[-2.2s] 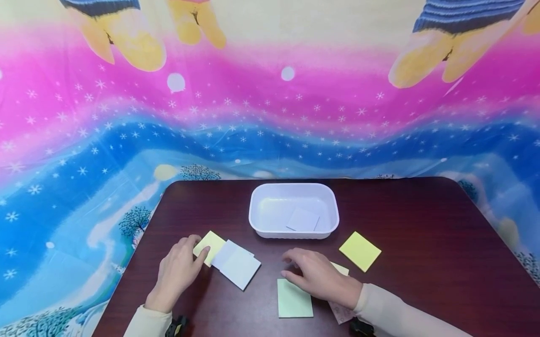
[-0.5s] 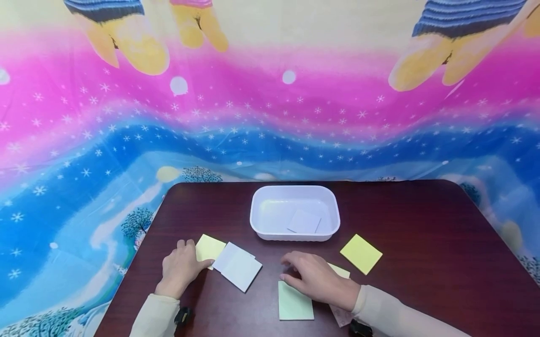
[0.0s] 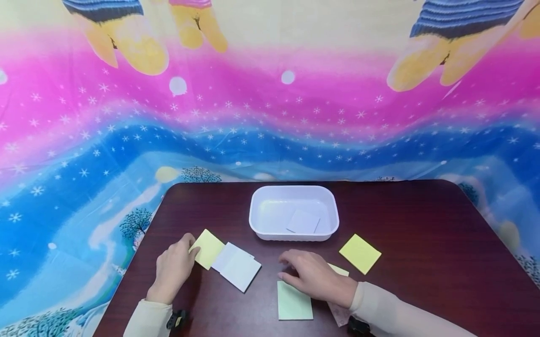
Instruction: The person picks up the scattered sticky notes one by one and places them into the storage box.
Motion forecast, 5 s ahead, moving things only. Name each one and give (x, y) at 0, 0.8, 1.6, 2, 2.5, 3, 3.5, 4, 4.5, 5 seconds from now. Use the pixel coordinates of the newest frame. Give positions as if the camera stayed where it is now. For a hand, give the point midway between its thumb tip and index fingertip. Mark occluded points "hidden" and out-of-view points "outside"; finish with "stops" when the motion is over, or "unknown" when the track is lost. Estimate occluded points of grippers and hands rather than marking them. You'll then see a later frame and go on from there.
pale yellow sticky note pad: (207, 249) (204, 241) (214, 235) (220, 233) (226, 232) (234, 229) (241, 227) (247, 222) (251, 217) (258, 214)
left hand: (198, 248) (196, 242) (205, 238) (211, 236) (217, 234) (225, 231) (233, 229) (238, 224) (243, 220) (250, 216)
right hand: (282, 270) (279, 264) (281, 259) (285, 258) (288, 255) (291, 254) (295, 252) (297, 252) stops

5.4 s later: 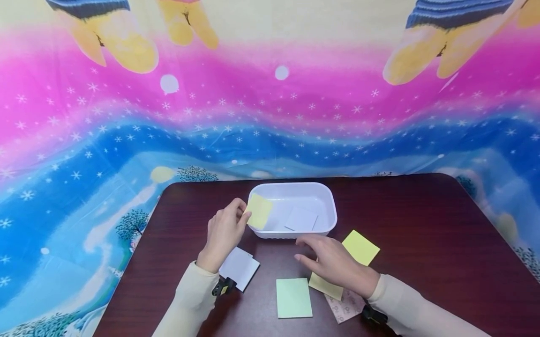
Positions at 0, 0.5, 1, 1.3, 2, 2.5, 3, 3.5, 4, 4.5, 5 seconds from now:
pale yellow sticky note pad: (258, 212) (267, 212) (271, 211) (274, 212) (274, 216) (274, 216) (273, 221) stops
left hand: (251, 213) (260, 213) (265, 211) (268, 213) (270, 215) (271, 213) (269, 208) (270, 211) (272, 217) (274, 222) (280, 228)

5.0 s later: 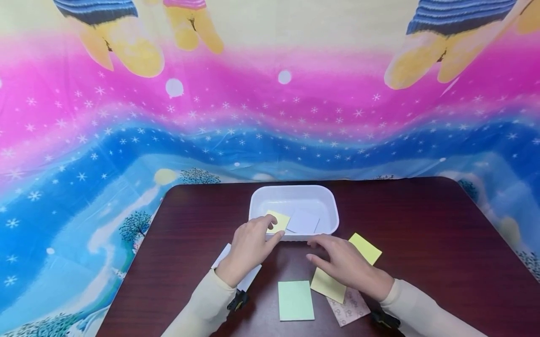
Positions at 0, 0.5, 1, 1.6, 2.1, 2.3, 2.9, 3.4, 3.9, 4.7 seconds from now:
left hand: (283, 230) (289, 236) (295, 240) (302, 245) (308, 252) (311, 255) (317, 258) (320, 262) (326, 268) (326, 270)
right hand: (310, 251) (315, 251) (321, 251) (332, 252) (340, 252) (344, 251) (354, 247) (363, 243) (368, 247) (364, 252)

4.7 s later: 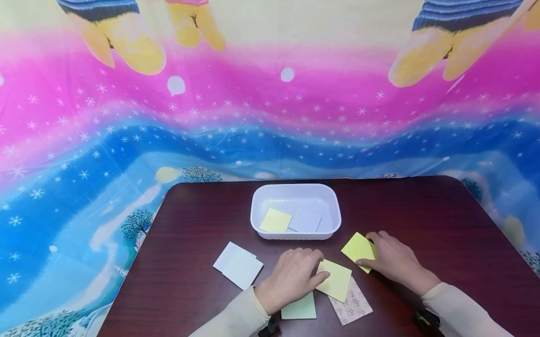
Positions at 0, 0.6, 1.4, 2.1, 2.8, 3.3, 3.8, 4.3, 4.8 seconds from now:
bright yellow sticky note pad: (362, 252) (361, 252) (362, 250) (367, 245) (369, 242) (371, 240) (371, 239) stops
left hand: (328, 269) (328, 270) (326, 270) (332, 268) (332, 266) (332, 265) (328, 265) (326, 262) (323, 258)
right hand: (366, 251) (366, 252) (368, 244) (371, 238) (375, 236) (376, 234) stops

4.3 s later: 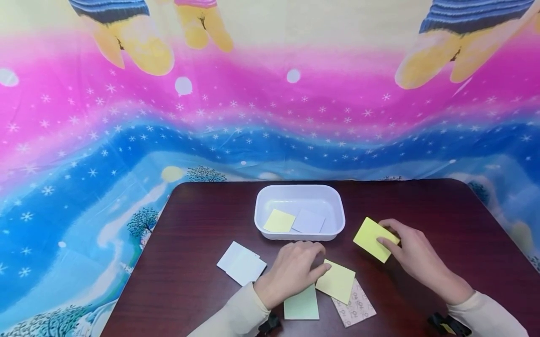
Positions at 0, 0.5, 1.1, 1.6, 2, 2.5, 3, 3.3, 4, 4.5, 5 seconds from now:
bright yellow sticky note pad: (375, 240) (376, 237) (374, 234) (368, 229) (362, 227) (357, 223) (348, 220) (345, 217) (337, 216) (330, 215) (323, 213)
left hand: (330, 263) (327, 259) (323, 257) (318, 255) (315, 254) (311, 253) (306, 253) (304, 251) (297, 249) (292, 249) (288, 248)
right hand: (383, 234) (384, 233) (380, 230) (374, 226) (368, 223) (363, 221) (354, 216) (352, 213) (343, 212) (337, 212) (331, 210)

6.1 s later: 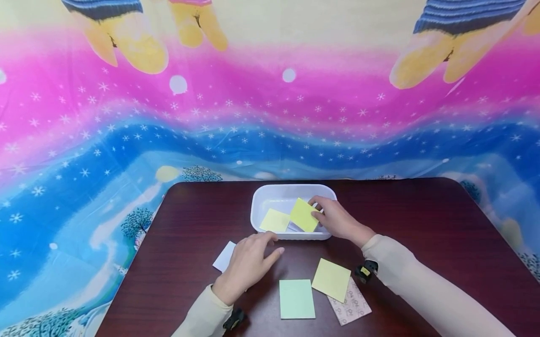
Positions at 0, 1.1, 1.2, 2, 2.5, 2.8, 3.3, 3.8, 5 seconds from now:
right hand: (312, 212) (310, 213) (310, 212) (309, 214) (310, 215) (309, 216) (311, 217) (311, 224) (317, 241)

